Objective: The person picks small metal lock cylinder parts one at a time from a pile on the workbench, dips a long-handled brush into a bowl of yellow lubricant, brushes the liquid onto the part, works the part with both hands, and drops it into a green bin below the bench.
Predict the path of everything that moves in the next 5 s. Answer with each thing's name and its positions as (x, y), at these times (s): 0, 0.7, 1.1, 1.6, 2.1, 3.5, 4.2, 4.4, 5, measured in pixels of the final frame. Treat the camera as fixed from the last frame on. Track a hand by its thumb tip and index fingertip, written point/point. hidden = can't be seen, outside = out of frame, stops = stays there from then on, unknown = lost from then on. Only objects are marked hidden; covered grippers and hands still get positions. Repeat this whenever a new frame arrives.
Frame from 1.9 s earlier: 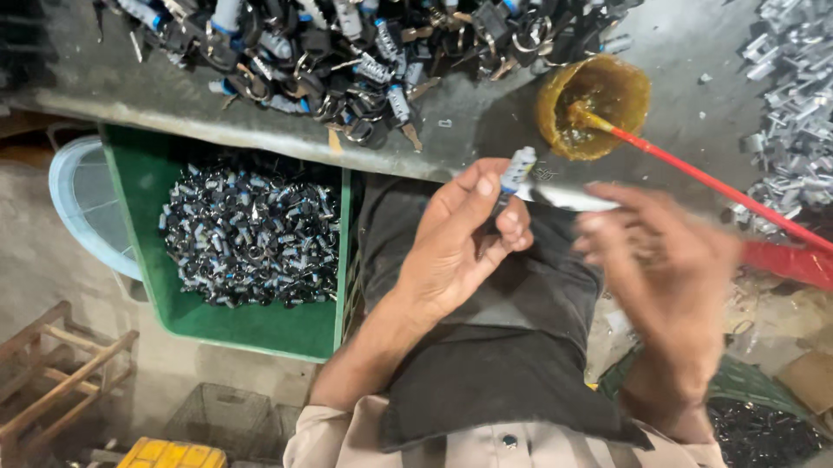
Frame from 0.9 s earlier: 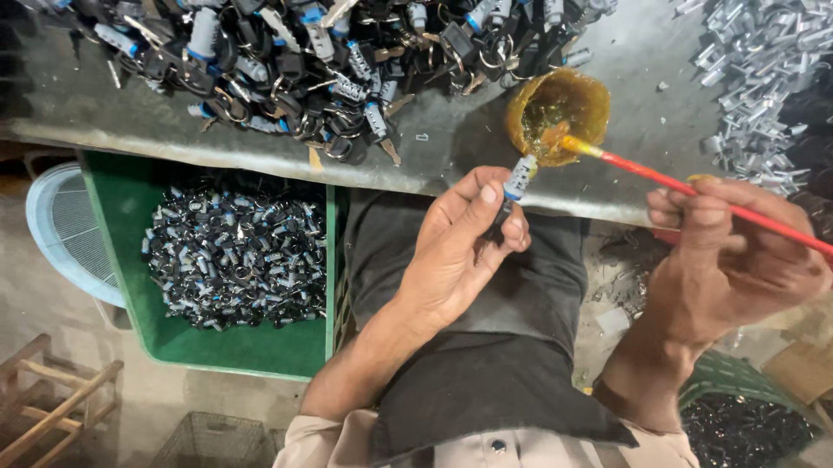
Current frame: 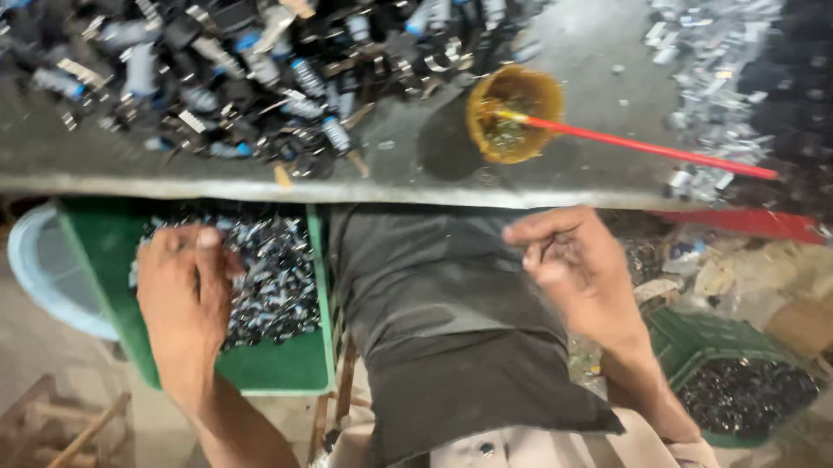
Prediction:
gray and blue lock cylinder with keys: hidden hidden hidden (152, 74) (429, 218) (452, 232) (428, 229) hidden hidden
gray and blue lock cylinder with keys: hidden hidden hidden hidden (313, 122) (313, 122) (313, 122) (313, 122) (346, 157)
left hand: (216, 235)/(235, 257) (336, 228)/(338, 225) (293, 116)/(301, 93) (155, 75)/(130, 68) (419, 224)/(433, 199) (439, 247)/(443, 225) (403, 244)/(421, 229) (334, 278)/(330, 261) (329, 108)/(334, 90)
right hand: (532, 258)/(530, 232) (393, 197)/(429, 178) (435, 205)/(449, 202) (459, 215)/(456, 205) (481, 229)/(508, 193) (508, 233)/(490, 250) (476, 232)/(483, 179) (434, 228)/(456, 150) (450, 214)/(445, 198)

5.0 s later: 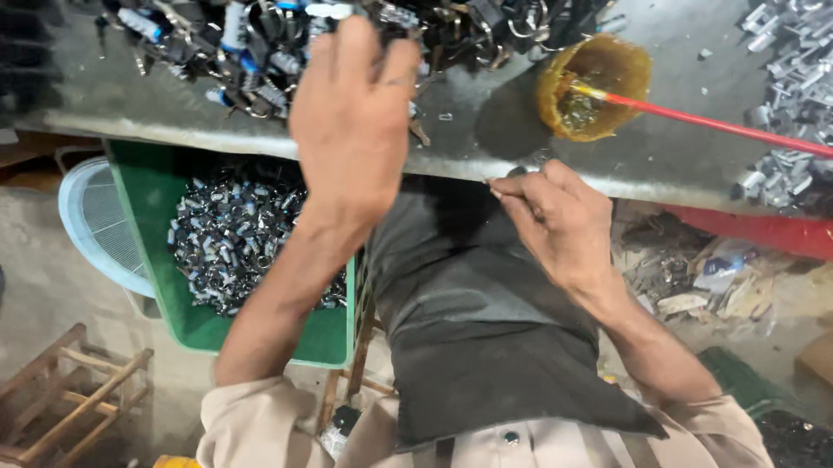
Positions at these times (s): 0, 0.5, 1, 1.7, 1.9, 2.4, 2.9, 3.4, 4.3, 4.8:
gray and blue lock cylinder with keys: (413, 121) (450, 159) (497, 205) (504, 209) (507, 211) (521, 206) (520, 214) (456, 216) hidden hidden
gray and blue lock cylinder with keys: hidden hidden (399, 92) (399, 92) (399, 92) (399, 92) (399, 92) (399, 92) (338, 164) (479, 201)
left hand: (395, 73)/(405, 53) (431, 153)/(460, 150) (486, 215)/(495, 197) (489, 215)/(505, 200) (493, 218)/(509, 204) (501, 220)/(509, 197) (505, 227)/(510, 206) (454, 220)/(465, 191) (349, 166)/(357, 159) (471, 214)/(479, 191)
right hand: (501, 196)/(499, 179) (528, 204)/(544, 193) (510, 217)/(524, 206) (516, 222)/(529, 213) (522, 224)/(539, 213) (579, 219)/(556, 230) (568, 208)/(543, 231) (519, 210)/(526, 157) (454, 178)/(478, 107) (496, 215)/(509, 202)

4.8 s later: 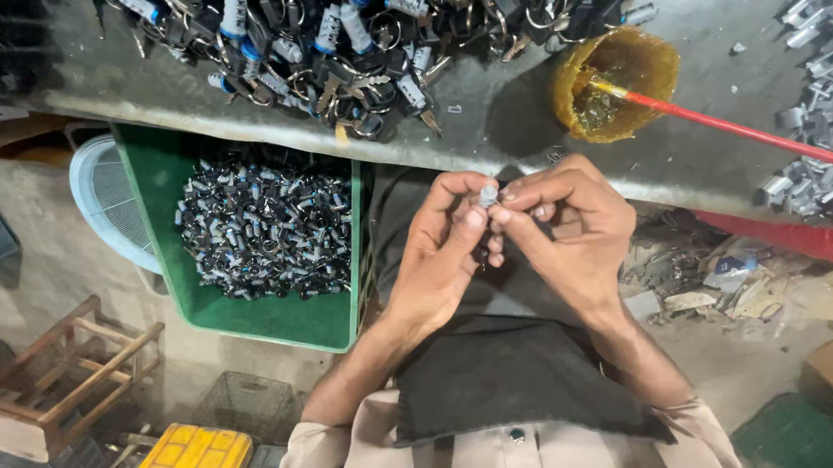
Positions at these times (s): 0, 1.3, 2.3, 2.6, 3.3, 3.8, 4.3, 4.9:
gray and blue lock cylinder with keys: (487, 198) (524, 228) (529, 228) (518, 225) hidden hidden hidden hidden
gray and blue lock cylinder with keys: (411, 91) (411, 91) (411, 91) (411, 91) (411, 91) (424, 84) (492, 209) (495, 206)
left hand: (477, 211)/(487, 187) (510, 242)/(510, 224) (520, 250)/(513, 230) (510, 245)/(501, 229) (365, 247)/(372, 228) (413, 106)/(410, 79) (474, 191)/(509, 213) (485, 219)/(504, 192)
right hand: (504, 212)/(518, 199) (589, 219)/(577, 251) (568, 234)/(562, 226) (551, 223)/(549, 221) (596, 210)/(591, 184) (539, 187)/(553, 145) (546, 206)/(552, 196) (516, 232)/(533, 224)

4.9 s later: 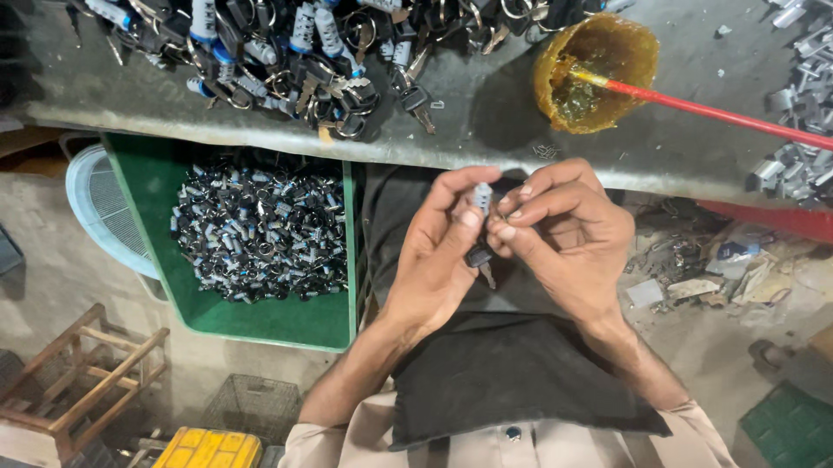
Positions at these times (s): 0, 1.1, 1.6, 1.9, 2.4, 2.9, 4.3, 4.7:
long red-handled brush: (705, 112) (739, 122) (732, 135) stops
gray and blue lock cylinder with keys: (480, 202) (527, 115) (515, 231) hidden hidden hidden hidden hidden
gray and blue lock cylinder with keys: hidden hidden hidden hidden hidden hidden (283, 94) (531, 214)
left hand: (471, 215)/(491, 187) (498, 133)/(519, 119) (475, 233)/(488, 209) (390, 90)/(363, 88) (417, 104)/(395, 72) (426, 124)/(409, 96) (320, 95)/(318, 94) (524, 226)/(537, 200)
right hand: (504, 227)/(520, 218) (765, 116)/(772, 113) (693, 157)/(693, 149) (605, 196)/(630, 159) (603, 197)/(619, 160) (577, 223)/(579, 217) unknown

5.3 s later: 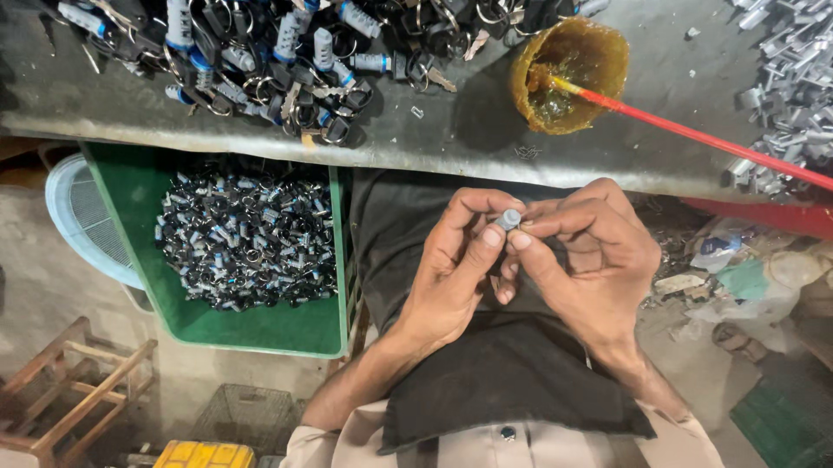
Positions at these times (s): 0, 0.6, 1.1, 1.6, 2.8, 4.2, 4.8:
long red-handled brush: (692, 134) (706, 134) (725, 130) (672, 119) (672, 119) (707, 134) (711, 151)
gray and blue lock cylinder with keys: (506, 222) (511, 150) (530, 132) hidden hidden hidden hidden
gray and blue lock cylinder with keys: (371, 62) (371, 62) (371, 62) (371, 62) (480, 193) (480, 193) (518, 150)
left hand: (496, 233)/(511, 214) (486, 168)/(499, 156) (491, 152)/(513, 141) (305, 205)/(306, 180) (472, 191)/(499, 195) (465, 184)/(511, 182) (485, 167)/(500, 161)
right hand: (524, 239)/(540, 233) (691, 143)/(721, 123) (771, 149)/(766, 139) (522, 196)/(521, 157) (542, 194)/(553, 195) (666, 145)/(697, 125) (756, 171)/(760, 155)

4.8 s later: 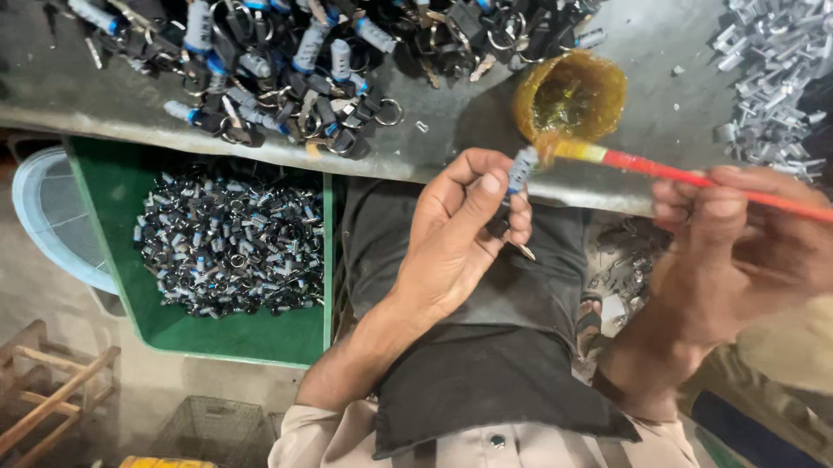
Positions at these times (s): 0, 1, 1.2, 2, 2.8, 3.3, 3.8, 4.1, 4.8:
long red-handled brush: (696, 181) (673, 145) stops
gray and blue lock cylinder with keys: (181, 112) (201, 130) (167, 140) (453, 213) (450, 178) (473, 213) (478, 215) (478, 219) (486, 222)
left hand: (487, 184)/(500, 180) (211, 147)/(191, 127) (185, 142)/(167, 135) (487, 214)/(482, 208) (451, 182)/(464, 162) (464, 230)/(477, 207) (468, 227)/(485, 205) (466, 227)/(487, 208) (473, 231)/(493, 210)
right hand: (734, 200)/(737, 186) (500, 204)/(493, 181) (503, 195)/(510, 177) (505, 227)/(512, 210) (510, 210)/(523, 204) (486, 227)/(502, 221) (492, 228)/(509, 223) (494, 234)/(511, 225) (497, 237)/(517, 228)

